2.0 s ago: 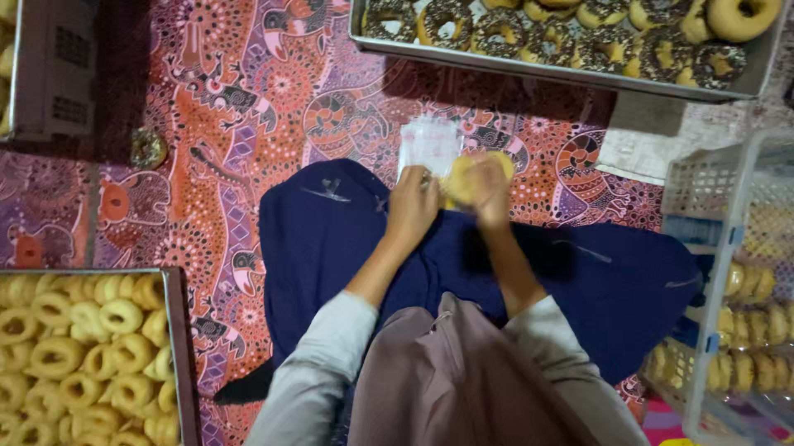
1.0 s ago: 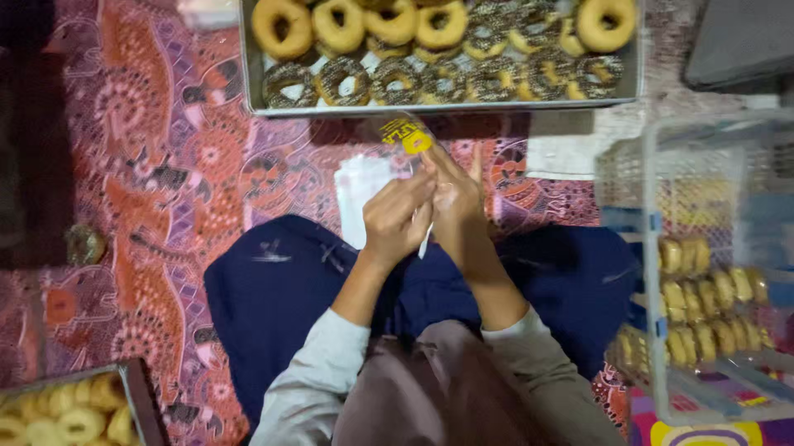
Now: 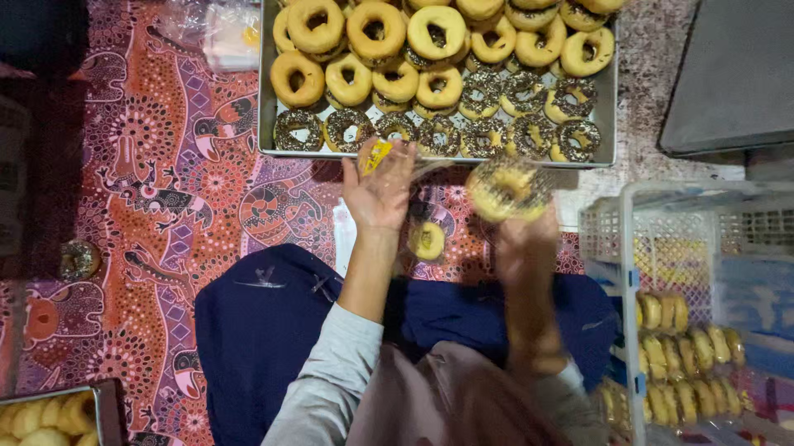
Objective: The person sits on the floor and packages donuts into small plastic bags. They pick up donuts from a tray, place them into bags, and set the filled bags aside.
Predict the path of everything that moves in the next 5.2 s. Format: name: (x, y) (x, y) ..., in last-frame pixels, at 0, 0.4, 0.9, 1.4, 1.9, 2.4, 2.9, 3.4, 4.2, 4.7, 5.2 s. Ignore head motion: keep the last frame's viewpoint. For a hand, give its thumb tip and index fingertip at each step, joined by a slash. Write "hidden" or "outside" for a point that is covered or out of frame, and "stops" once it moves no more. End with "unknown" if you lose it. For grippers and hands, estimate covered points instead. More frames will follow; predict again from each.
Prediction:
bagged donut: (427, 240) (427, 240) (427, 240) (427, 240) (427, 240) (427, 240) (427, 240) (427, 240) (427, 240) (436, 235) (749, 294)
bagged donut: hidden hidden hidden hidden hidden hidden hidden hidden hidden (444, 241) (774, 297)
chocolate sprinkle donut: (507, 190) (398, 251) (343, 248) (313, 291) (215, 429) (236, 403) (251, 384) (232, 367) (404, 266) (449, 224) (729, 289)
clear bag with yellow logo: (382, 159) (363, 182) (357, 207) (331, 255) (241, 395) (232, 399) (261, 373) (242, 359) (406, 264) (447, 224) (728, 290)
left hand: (342, 158)/(373, 142) (325, 170)/(343, 139) (375, 235)/(345, 198) (387, 314)/(365, 281) (248, 357)/(253, 352) (254, 357)/(257, 345) (219, 350)/(242, 331) (231, 356)/(237, 358) (375, 269)/(364, 244) (421, 221)/(416, 211) (383, 226)/(376, 216)
right hand: (515, 222)/(530, 165) (410, 245)/(433, 203) (385, 229)/(402, 190) (380, 255)/(376, 220) (280, 362)/(276, 354) (256, 349)/(232, 331) (286, 342)/(273, 328) (282, 310)/(290, 316) (427, 253)/(422, 246) (449, 229)/(445, 213) (730, 292)/(773, 293)

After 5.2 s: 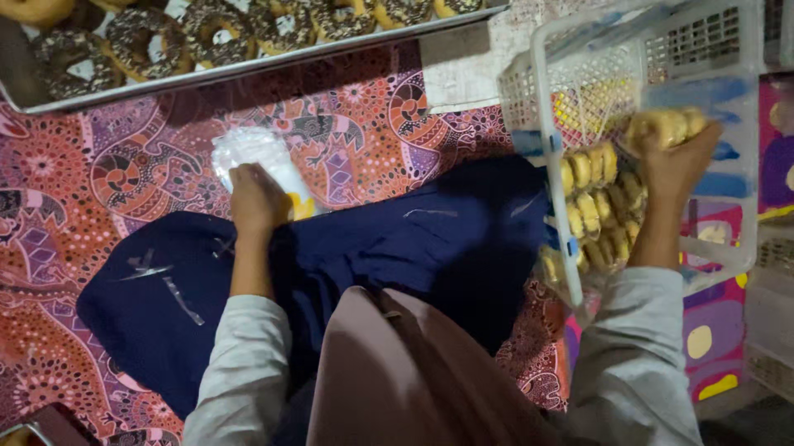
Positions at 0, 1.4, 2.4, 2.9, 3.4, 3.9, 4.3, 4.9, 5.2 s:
bagged donut: (667, 128) (626, 170) hidden hidden hidden hidden hidden hidden hidden
bagged donut: (690, 125) (639, 168) hidden hidden hidden hidden hidden hidden hidden
chocolate sprinkle donut: (645, 131) (610, 172) hidden hidden hidden hidden hidden hidden hidden
clear bag with yellow logo: (645, 131) (610, 172) hidden hidden hidden hidden hidden hidden hidden
chocolate sprinkle donut: hidden hidden outside (157, 123) outside (110, 428) (99, 422) (83, 413) (74, 409)
clear bag with yellow logo: (258, 167) (264, 183) (8, 92) outside outside (93, 417) (80, 430) (67, 426) (66, 407)
left hand: (268, 176)/(256, 167) (281, 185)/(279, 163) (56, 68)/(65, 59) (29, 103)/(45, 54) (182, 242)/(74, 179) (125, 350)/(140, 330) (154, 348)/(154, 335) (144, 362)/(136, 350) (116, 374)/(107, 358)
right hand: (650, 130)/(692, 117) (429, 139)/(427, 96) outside (230, 132)/(238, 45) (170, 180)/(142, 103) (162, 357)/(168, 350) (139, 345)/(92, 341) (160, 316)/(118, 302) (193, 330)/(167, 314)

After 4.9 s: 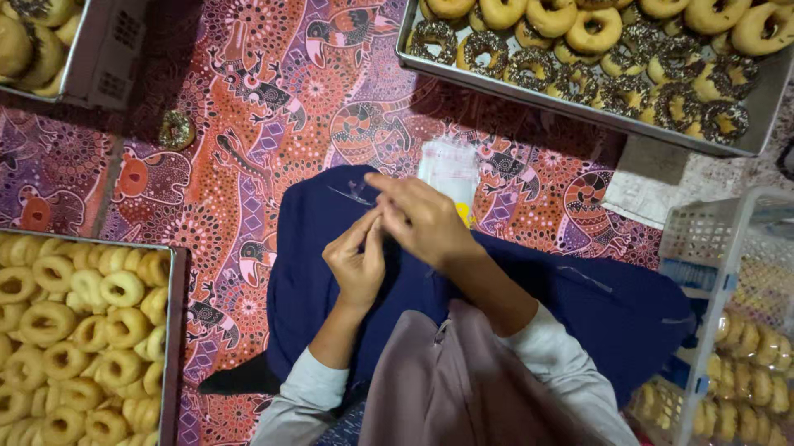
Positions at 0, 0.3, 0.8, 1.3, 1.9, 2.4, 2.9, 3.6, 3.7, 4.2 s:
chocolate sprinkle donut: (373, 216) (374, 209) (381, 228) (382, 245) (372, 218) (519, 182) (526, 199) stops
clear bag with yellow logo: (378, 213) (375, 205) (386, 223) (382, 240) (372, 218) (519, 182) (526, 199) stops
chocolate sprinkle donut: outside outside outside outside outside outside outside outside outside (491, 132)
clear bag with yellow logo: hidden hidden hidden hidden hidden (462, 158) (486, 145) (486, 68) (467, 61) (458, 78)
left hand: (374, 219)/(374, 207) (352, 214)/(353, 200) (356, 221)/(359, 208) (363, 223)/(366, 210) (359, 227)/(353, 238) (462, 180)/(463, 165) (472, 142)/(464, 109) (439, 57)/(437, 53) (408, 60)/(423, 59) (402, 72)/(426, 55)
right hand: (400, 198)/(394, 169) (401, 224)/(401, 200) (414, 189)/(415, 163) (399, 224)/(387, 204) (404, 218)/(404, 222) (531, 176)/(530, 167) (494, 148)/(496, 131) (574, 50)/(588, 39) outside (496, 151)/(517, 107)

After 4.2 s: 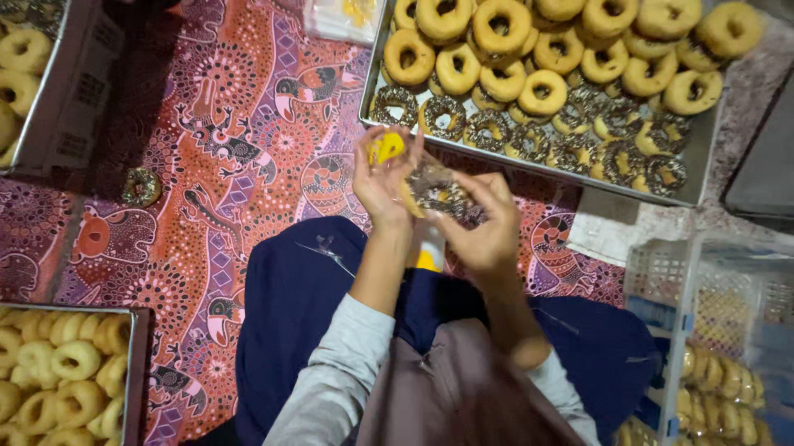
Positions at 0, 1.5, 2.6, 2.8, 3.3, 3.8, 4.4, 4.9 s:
chocolate sprinkle donut: (439, 196) (337, 322) (333, 301) (401, 267) (491, 247) stops
clear bag with yellow logo: (397, 159) (342, 301) (334, 300) (402, 266) (491, 247) stops
chocolate sprinkle donut: (500, 25) hidden hidden hidden hidden hidden (496, 23) (424, 209)
clear bag with yellow logo: hidden hidden hidden hidden (412, 224) (434, 218) (374, 163) (362, 169)
left hand: (351, 145)/(373, 130) (323, 314)/(326, 302) (312, 310)/(315, 320) (383, 279)/(381, 277) (417, 242)/(420, 237) (431, 212)/(431, 201) (338, 145)/(352, 146) (322, 159)/(353, 144)
right hand: (440, 219)/(455, 178) (339, 291)/(325, 268) (362, 303)/(363, 305) (416, 254)/(417, 243) (453, 218)/(476, 197) (449, 222)/(444, 197) (476, 58)/(514, 8) (442, 210)/(451, 174)

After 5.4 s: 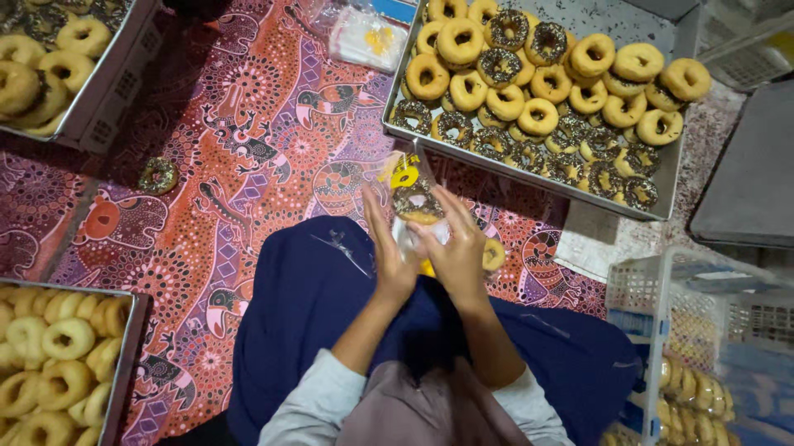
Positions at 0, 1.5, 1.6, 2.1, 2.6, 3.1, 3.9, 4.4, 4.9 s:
chocolate sprinkle donut: (477, 259) (477, 259) (477, 259) (477, 259) (477, 259) (477, 259) (474, 260) (684, 324) hidden
clear bag with yellow logo: (477, 259) (477, 259) (477, 259) (477, 259) (477, 259) (477, 259) (474, 260) (684, 324) hidden
chocolate sprinkle donut: (490, 255) (490, 255) (490, 255) (490, 255) (490, 255) (490, 255) (476, 256) (684, 320) hidden
clear bag with yellow logo: (490, 255) (490, 255) (490, 255) (490, 255) (490, 255) (490, 255) (476, 256) (684, 320) hidden
chocolate sprinkle donut: (417, 202) hidden (317, 323) (315, 332) (321, 301) (355, 278) (481, 252) (686, 314) hidden
clear bag with yellow logo: (411, 186) (337, 291) (313, 313) (314, 325) (321, 301) (355, 278) (481, 252) (686, 314) hidden
left hand: (421, 239)/(386, 191) (311, 291)/(305, 275) (285, 292)/(280, 275) (286, 305)/(296, 305) (294, 318)/(296, 327) (344, 293)/(339, 298) (480, 243)/(472, 241) (460, 243)/(457, 234) (429, 237)/(433, 223)
right hand: (418, 228)/(434, 190) (353, 303)/(345, 280) (344, 304)/(332, 293) (332, 298)/(330, 299) (345, 306)/(351, 311) (402, 254)/(413, 239) (492, 247)/(495, 249) (679, 317)/(697, 305) (670, 297)/(671, 295)

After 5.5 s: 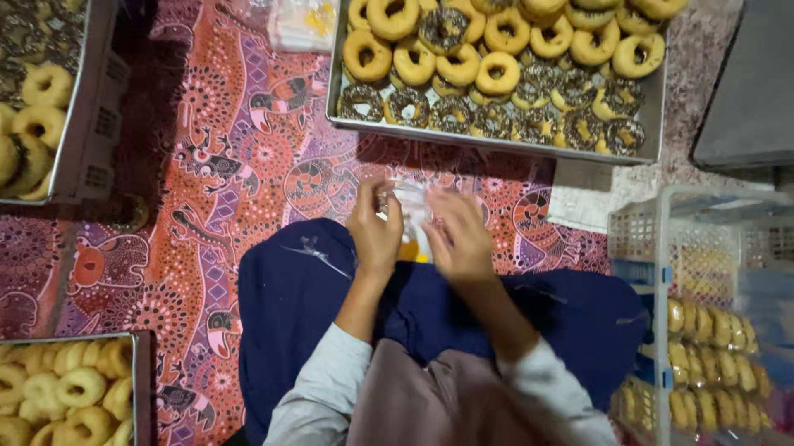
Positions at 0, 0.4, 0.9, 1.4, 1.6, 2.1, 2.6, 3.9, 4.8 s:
chocolate sprinkle donut: (443, 30) (443, 30) (467, 47) (382, 176) (350, 223) (304, 342) (293, 326) (456, 232) hidden
clear bag with yellow logo: (407, 208) (394, 182) (350, 147) (367, 169) (342, 224) (298, 330) (287, 324) (455, 233) hidden
clear bag with yellow logo: hidden hidden hidden hidden hidden hidden hidden (404, 216) (391, 163)
left hand: (394, 195)/(388, 178) (380, 171)/(364, 158) (312, 142)/(335, 134) (349, 189)/(329, 163) (386, 267)/(364, 235) (291, 309)/(298, 298) (277, 317)/(279, 302) (411, 229)/(407, 211) (399, 212)/(374, 189)
right hand: (426, 219)/(423, 196) (412, 211)/(402, 198) (446, 84)/(481, 53) (385, 204)/(394, 161) (371, 236)/(369, 203) (308, 333)/(299, 323) (351, 307)/(340, 274) (464, 214)/(474, 208) (404, 206)/(396, 185)

